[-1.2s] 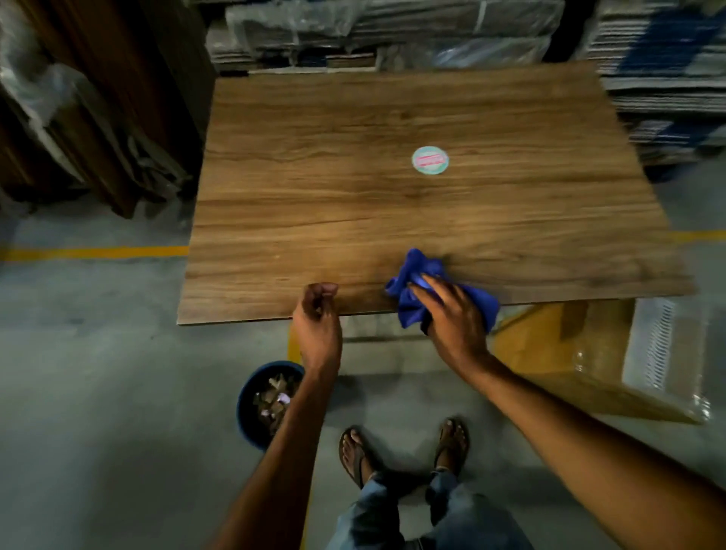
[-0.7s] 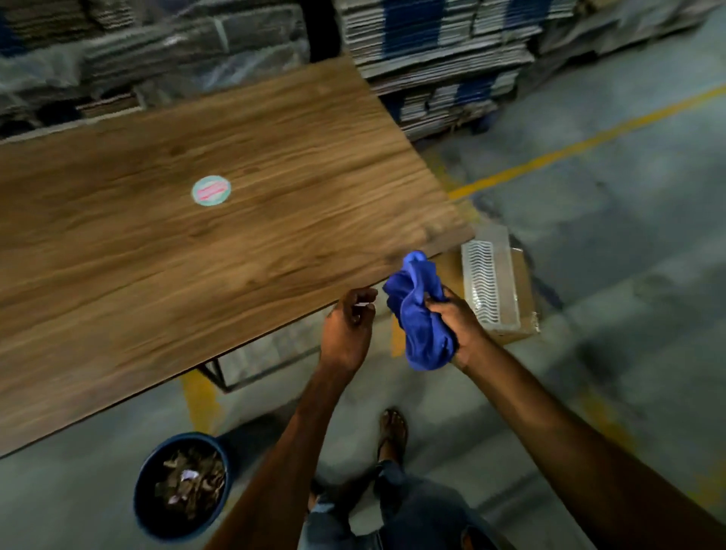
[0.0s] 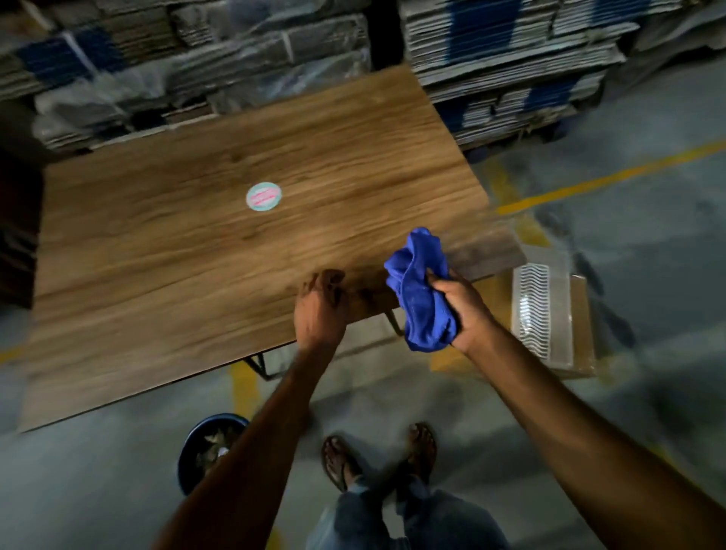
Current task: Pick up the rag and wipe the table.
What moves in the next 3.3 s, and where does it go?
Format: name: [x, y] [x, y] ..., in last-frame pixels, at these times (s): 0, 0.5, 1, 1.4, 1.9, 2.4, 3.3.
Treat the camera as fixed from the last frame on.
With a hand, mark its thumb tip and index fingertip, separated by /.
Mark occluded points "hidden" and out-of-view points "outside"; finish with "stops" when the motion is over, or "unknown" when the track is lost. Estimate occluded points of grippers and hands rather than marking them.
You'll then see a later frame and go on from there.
blue cloth rag: [422, 290] [354, 252] [354, 261] [341, 212] [341, 206] [420, 241] [552, 293]
left hand: [334, 289]/[334, 272] [281, 245]/[261, 227] unknown
right hand: [412, 274]/[403, 264] [355, 238]/[354, 235] [351, 242]/[351, 237] [331, 185]/[317, 185] [335, 175]/[305, 177] [427, 221]/[431, 210] [547, 303]/[564, 290]

